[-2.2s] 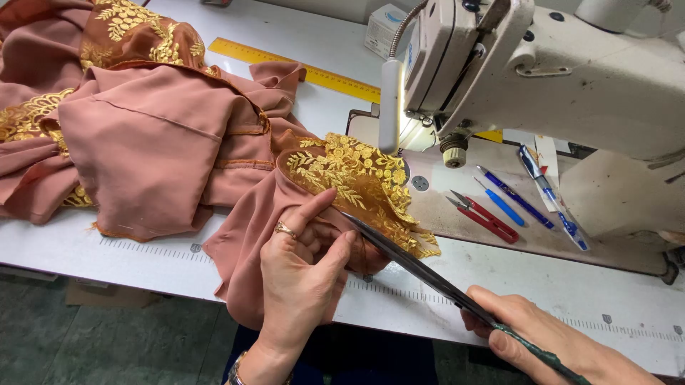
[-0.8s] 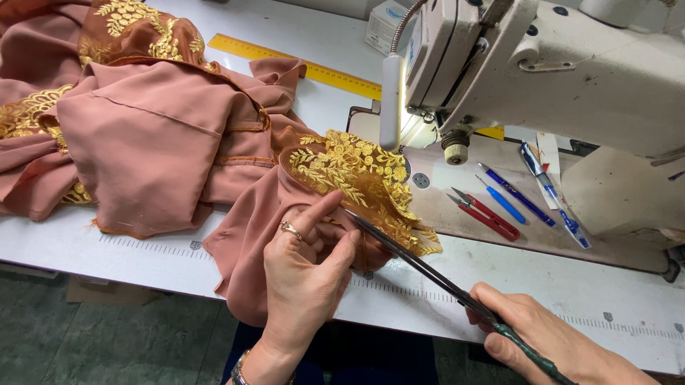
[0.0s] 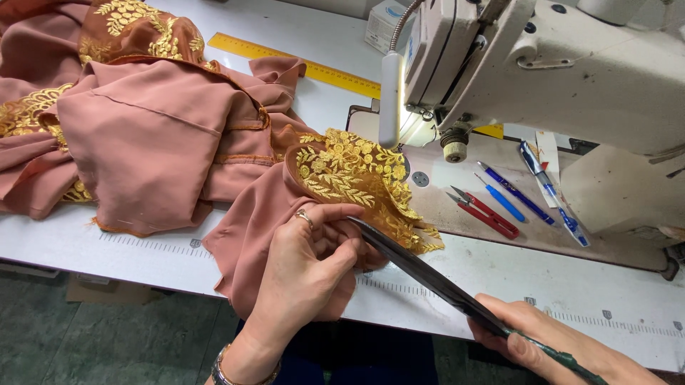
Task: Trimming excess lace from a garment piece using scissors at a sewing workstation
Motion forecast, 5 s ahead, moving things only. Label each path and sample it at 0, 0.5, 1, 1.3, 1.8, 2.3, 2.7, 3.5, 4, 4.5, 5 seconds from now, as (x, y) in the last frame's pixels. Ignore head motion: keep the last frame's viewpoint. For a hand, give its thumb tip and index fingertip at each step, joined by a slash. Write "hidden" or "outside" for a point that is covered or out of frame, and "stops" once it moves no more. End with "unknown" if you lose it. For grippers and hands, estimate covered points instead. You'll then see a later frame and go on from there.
large green-handled scissors: (474, 309) (473, 308) (473, 308) (472, 307) (473, 308) (473, 308) (473, 307) (493, 301) (360, 213) (356, 201) (377, 205)
left hand: (356, 238)/(363, 211) (361, 240)/(354, 202) (358, 237)/(347, 196) (359, 237)/(348, 197) (360, 237)/(350, 196) (360, 239)/(349, 196) (358, 238)/(348, 196) (343, 234)/(339, 193) (344, 249)/(346, 209) (349, 254)/(350, 215) (341, 239)/(349, 218)
right hand: (504, 334)/(492, 354) (499, 333)/(487, 352) (495, 333)/(487, 348) (497, 339)/(488, 346) (502, 336)/(489, 350) (503, 338)/(490, 347) (500, 345)/(489, 345) (529, 346)/(506, 292) (353, 251)/(370, 235) (352, 233)/(363, 229) (368, 235)/(379, 232)

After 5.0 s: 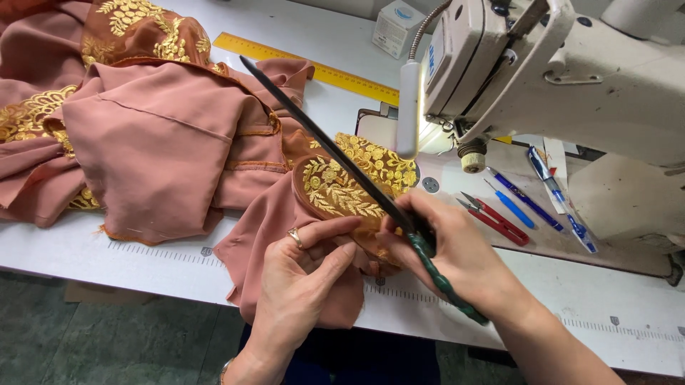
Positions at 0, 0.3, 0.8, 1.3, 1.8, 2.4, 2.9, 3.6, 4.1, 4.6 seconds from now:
large green-handled scissors: (391, 210) (460, 287) (500, 324) (499, 323) (487, 318) stops
left hand: (355, 243)/(362, 222) (354, 235)/(359, 215) (350, 228)/(355, 201) (349, 225)/(356, 200) (359, 229)/(362, 201) (359, 232)/(362, 202) (359, 230)/(364, 202) (365, 235)/(350, 197) (345, 229)/(339, 217) (346, 229)/(341, 220)
right hand: (381, 240)/(392, 236) (459, 320)/(472, 326) (518, 352)/(506, 356) (530, 356)/(508, 309) (497, 342)/(500, 355) (497, 348)/(509, 352) (493, 345)/(508, 352) (503, 340)/(486, 324) (491, 343)/(502, 352) (504, 346)/(487, 308)

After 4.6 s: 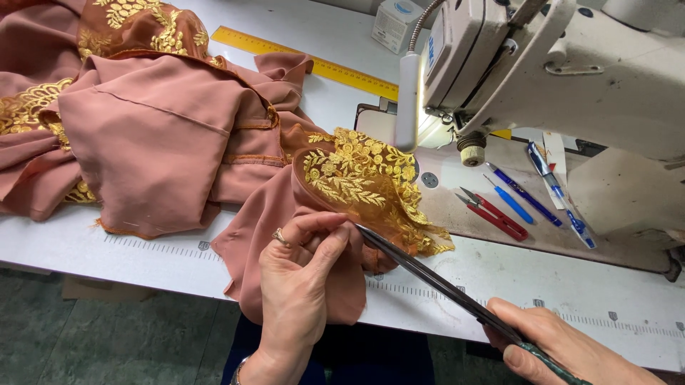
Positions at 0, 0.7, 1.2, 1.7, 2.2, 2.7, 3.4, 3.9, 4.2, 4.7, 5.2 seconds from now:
left hand: (346, 229)/(341, 220) (356, 231)/(346, 200) (363, 228)/(348, 199) (368, 230)/(350, 199) (369, 230)/(350, 198) (371, 234)/(351, 198) (373, 235)/(346, 197) (374, 235)/(349, 197) (374, 235)/(348, 197) (377, 238)/(350, 198) (380, 241)/(349, 198)
right hand: (504, 346)/(487, 308) (501, 343)/(500, 351) (504, 339)/(498, 350) (510, 341)/(500, 353) (494, 336)/(501, 350) (509, 343)/(501, 353) (502, 338)/(495, 353) (505, 339)/(496, 353) (503, 337)/(497, 355) stops

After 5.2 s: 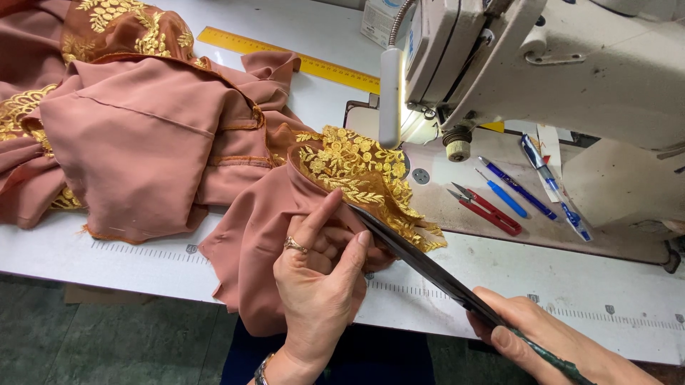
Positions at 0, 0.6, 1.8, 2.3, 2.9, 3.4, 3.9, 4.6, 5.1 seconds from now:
large green-handled scissors: (471, 299) (469, 296) (465, 292) (464, 291) (462, 291) (460, 291) (461, 288) (506, 292) (505, 234)
left hand: (367, 235)/(336, 192) (366, 236)/(330, 190) (366, 240)/(321, 189) (367, 245)/(323, 194) (370, 247)/(322, 196) (370, 250)/(319, 197) (373, 252)/(324, 200) (347, 240)/(300, 188) (340, 237)/(312, 191)
right hand: (491, 324)/(487, 344) (489, 324)/(487, 340) (485, 318)/(486, 336) (486, 318)/(482, 335) (485, 312)/(476, 334) (478, 312)/(473, 333) (483, 314)/(478, 332) (504, 319)/(523, 323) (492, 269)/(511, 229)

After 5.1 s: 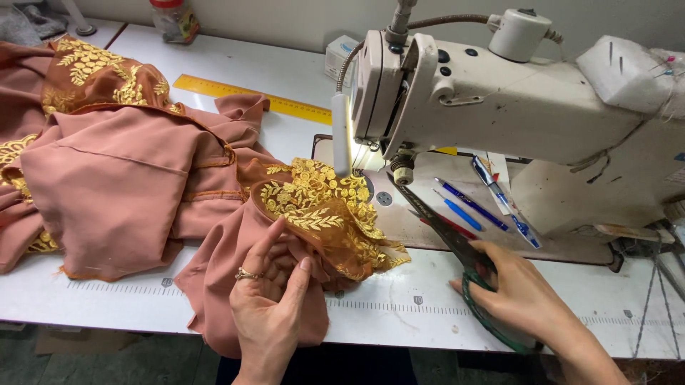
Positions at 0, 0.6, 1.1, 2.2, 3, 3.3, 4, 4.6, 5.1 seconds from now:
large green-handled scissors: (462, 248) (455, 222) (446, 223) stops
pink garment with gold lace: (173, 192) (174, 193) (159, 199) (168, 197) stops
red thread snips: (452, 226) (452, 193) (444, 195) stops
light blue seam ripper: (462, 214) (463, 187) (456, 190) stops
dark blue pen: (473, 204) (475, 177) (474, 190) stops
left hand: (308, 262)/(280, 221) (298, 259)/(294, 231) (269, 257)/(273, 236) (323, 265)/(321, 256) (325, 259)/(323, 264) (321, 262)/(320, 266) (321, 271)/(318, 267) stops
right hand: (456, 282)/(472, 243) (447, 239)/(453, 200) (343, 279)/(340, 284) (338, 276)/(339, 274) (342, 267)/(339, 271) (341, 269)/(338, 273) (342, 269)/(341, 273) stops

